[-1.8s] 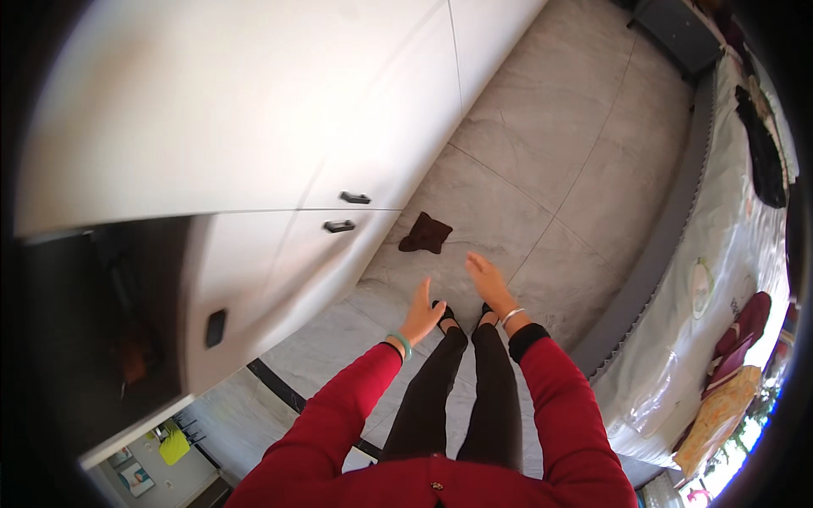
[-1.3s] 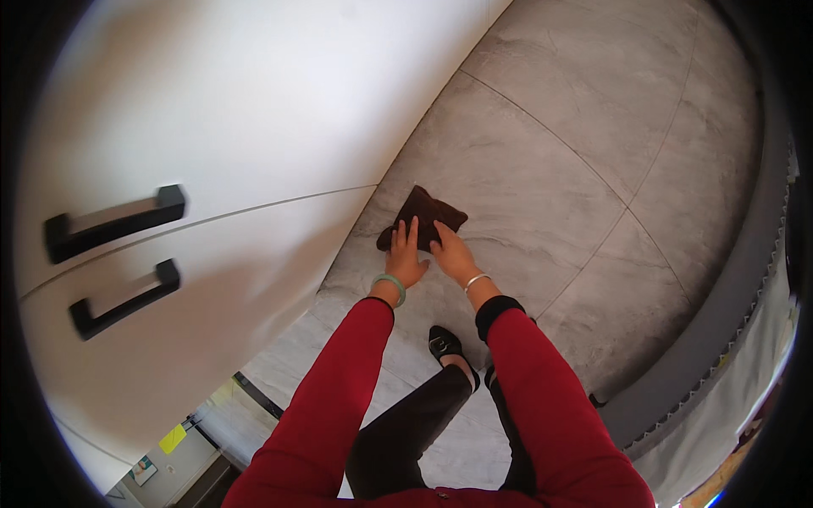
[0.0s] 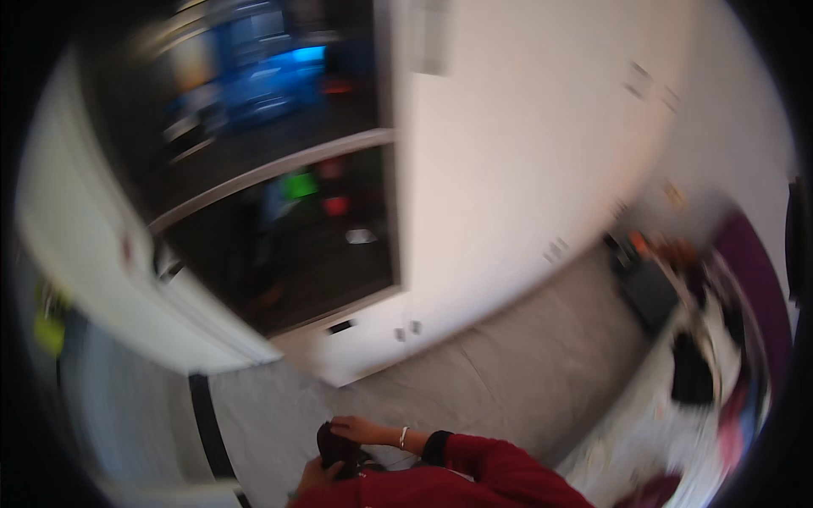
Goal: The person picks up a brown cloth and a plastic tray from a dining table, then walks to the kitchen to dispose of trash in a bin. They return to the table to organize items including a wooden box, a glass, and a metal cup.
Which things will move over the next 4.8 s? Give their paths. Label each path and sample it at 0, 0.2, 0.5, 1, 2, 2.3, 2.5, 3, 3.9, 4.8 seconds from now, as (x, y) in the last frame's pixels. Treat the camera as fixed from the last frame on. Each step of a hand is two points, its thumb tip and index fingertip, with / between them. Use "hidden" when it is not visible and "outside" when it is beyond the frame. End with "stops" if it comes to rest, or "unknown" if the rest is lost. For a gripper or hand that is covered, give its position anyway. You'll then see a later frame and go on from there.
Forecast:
brown cloth: (338, 448) (313, 453) (232, 453) (168, 411) (90, 348) (80, 329) (73, 328) (66, 305) (56, 292) (50, 278)
left hand: (339, 462)/(335, 461) (318, 472)/(322, 469) (244, 479)/(246, 476) (161, 428)/(166, 428) (84, 356)/(87, 356) (76, 338)/(79, 339) (70, 337)/(73, 339) (61, 308)/(64, 311) (52, 297)/(54, 298) (49, 283)/(50, 285)
right hand: (333, 430)/(333, 426) (295, 435)/(297, 432) (217, 426)/(223, 430) (158, 375)/(162, 379) (91, 333)/(93, 335) (78, 313)/(80, 316) (72, 317)/(73, 320) (68, 295)/(69, 297) (57, 284)/(58, 287) (50, 273)/(51, 275)

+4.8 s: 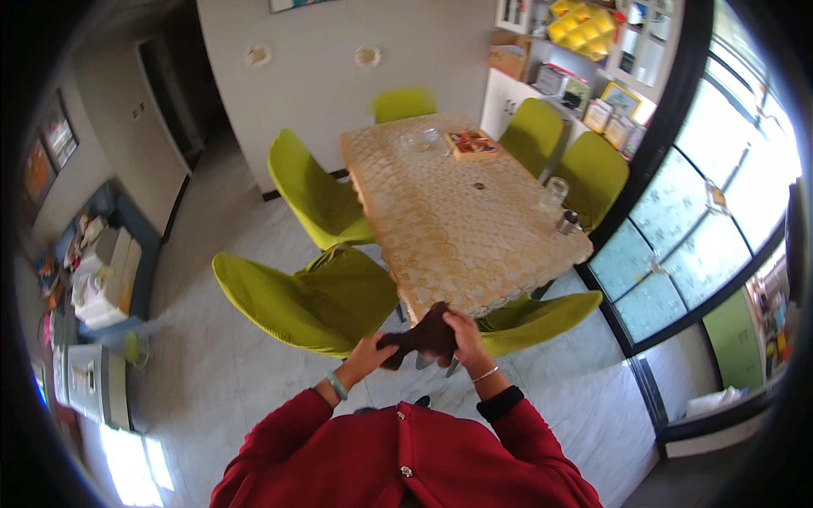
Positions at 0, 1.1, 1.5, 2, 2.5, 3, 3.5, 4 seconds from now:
brown cloth: (423, 338) (445, 289) stops
green covered chair: (311, 302) (311, 302) (311, 302) (311, 310) (317, 314) (320, 328) (297, 351) (301, 302)
left hand: (397, 348)/(395, 342) (325, 329)/(316, 318) (332, 289)/(327, 282) (345, 274)/(343, 272) (354, 263)/(353, 267) (344, 278)/(342, 281) (297, 238)/(305, 226) (222, 286)/(220, 283)
right hand: (448, 314)/(441, 309) (360, 337)/(359, 336) (367, 285)/(371, 287) (373, 274)/(377, 272) (382, 273)/(384, 276) (415, 322)/(411, 326) (413, 347)/(409, 354) (392, 342)/(383, 341)

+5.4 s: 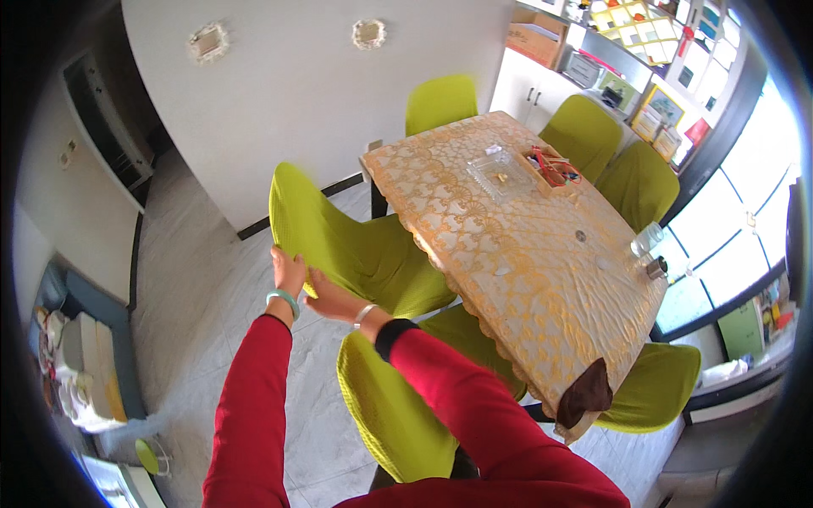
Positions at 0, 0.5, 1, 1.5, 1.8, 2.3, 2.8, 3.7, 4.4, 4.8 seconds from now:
green covered chair: (346, 248) (339, 257) (326, 252) stops
clear square tray: (500, 174) (500, 174) (500, 174) (500, 174) (500, 174) (500, 174) (501, 182) (550, 307) (546, 314) (546, 314)
wooden compartment box: (553, 170) (553, 170) (553, 170) (553, 170) (553, 170) (553, 170) (549, 178) (596, 279) (589, 280) (589, 280)
left hand: (297, 254)/(276, 246) (288, 269)/(260, 251) (535, 415)/(525, 378) (567, 396)/(560, 367) (566, 322)/(559, 290) (528, 217)/(527, 192) (509, 214)/(511, 205) (560, 291)/(558, 279) (492, 170)/(490, 152) (497, 184)/(495, 173)
right hand: (305, 298)/(309, 267) (322, 319)/(327, 286) (568, 392)/(578, 372) (565, 396)/(581, 368) (577, 313)/(582, 286) (533, 213)/(535, 191) (545, 212)/(543, 201) (585, 255)/(583, 249) (504, 186)/(498, 170) (503, 201)/(501, 186)

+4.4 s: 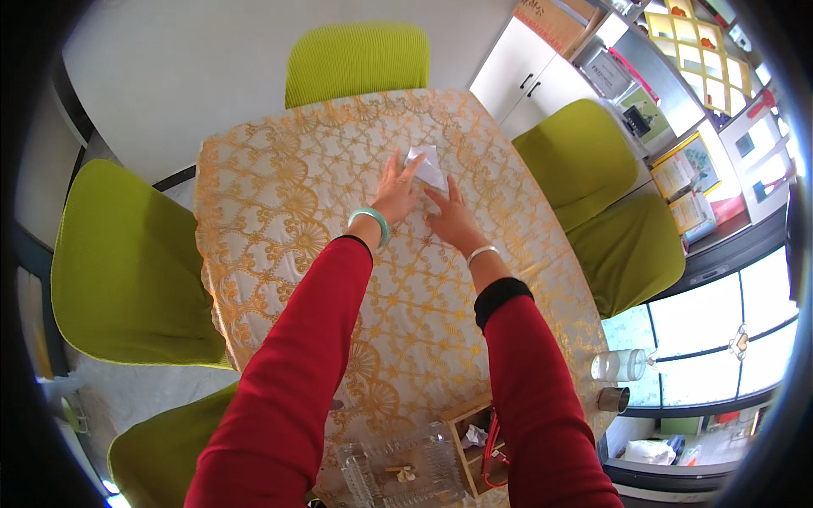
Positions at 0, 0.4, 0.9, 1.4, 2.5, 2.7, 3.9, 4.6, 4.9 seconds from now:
wooden compartment box: (483, 447) (483, 447) (483, 447) (483, 447) (483, 447) (483, 447) (483, 447) (500, 429) (497, 426)
crumpled white paper: (427, 166) (434, 195) (422, 428) (386, 475) stops
yellow and white sachets: (527, 411) (527, 411) (527, 411) (527, 411) (527, 404) (515, 391) hidden hidden hidden
blue sachet: (530, 434) (530, 434) (530, 434) (530, 434) (527, 430) (525, 412) (428, 489) stops
left hand: (415, 189)/(421, 157) (416, 214)/(420, 193) (388, 440)/(401, 425) (448, 443)/(463, 423) (517, 424)/(524, 409) (509, 398)/(510, 393) (442, 464)/(449, 442) (466, 416)/(475, 409) (476, 430)/(475, 425)
right hand: (428, 220)/(428, 189) (416, 248)/(424, 219) (445, 466)/(442, 460) (461, 441)/(466, 428) (534, 433)/(532, 428) (521, 425)/(521, 420) (470, 462)/(479, 452) (511, 445)/(514, 436) (483, 453)/(484, 449)

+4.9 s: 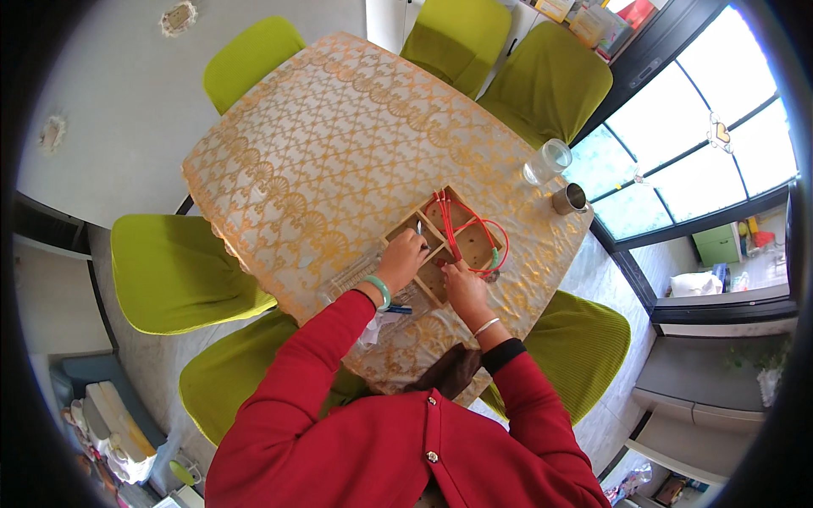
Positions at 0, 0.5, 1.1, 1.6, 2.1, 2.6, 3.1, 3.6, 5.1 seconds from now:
brown cloth: (448, 371) (448, 371) (448, 371) (432, 370) (424, 363) (422, 361) (421, 365) hidden hidden
clear square tray: (375, 302) (375, 302) (375, 303) (372, 296) (372, 311) (372, 314) (371, 319) (469, 406) (707, 330)
blue sachet: (419, 230) (391, 279) (366, 298) stops
left hand: (425, 253)/(421, 248) (392, 300)/(392, 284) (351, 303)/(344, 283) (329, 295)/(326, 283) (333, 332)/(327, 319) (344, 340)/(343, 336) (340, 341)/(341, 328) (419, 428)/(421, 412) (697, 330)/(694, 326)
right hand: (447, 277)/(448, 273) (443, 279)/(444, 275) (415, 315)/(416, 311) (442, 359)/(444, 347) (422, 342)/(424, 322) (417, 341)/(419, 322) (414, 336)/(418, 326) (520, 418)/(519, 407) (709, 346)/(704, 346)

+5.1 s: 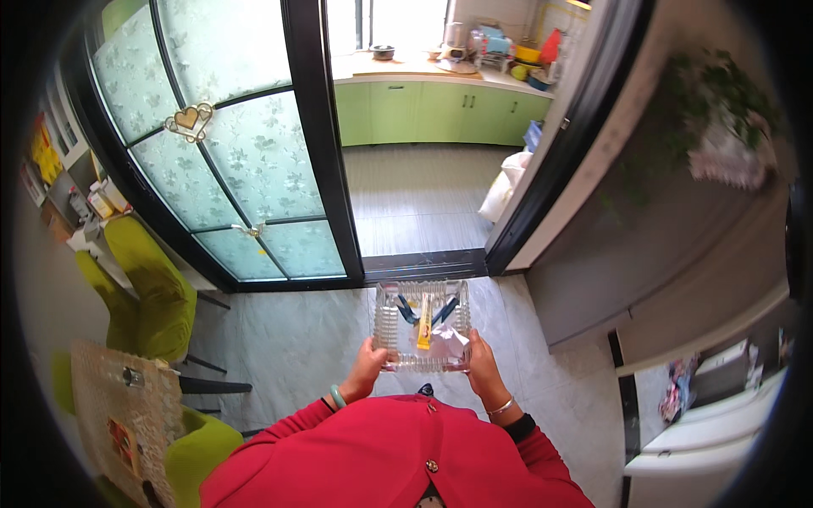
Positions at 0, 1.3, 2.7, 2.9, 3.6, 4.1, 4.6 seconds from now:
clear square tray: (423, 326) (329, 141) (280, 228) (281, 233) (280, 230) (281, 166) (310, 104)
left hand: (386, 351)/(388, 343) (326, 161)/(325, 162) (271, 234)/(273, 241) (266, 235)/(270, 241) (267, 235)/(270, 241) (274, 173)/(276, 177) (300, 110)/(301, 114)
right hand: (474, 331)/(459, 342) (346, 122)/(342, 132) (286, 217)/(287, 224) (290, 224)/(290, 231) (288, 219)/(288, 227) (289, 156)/(292, 163) (321, 99)/(320, 104)

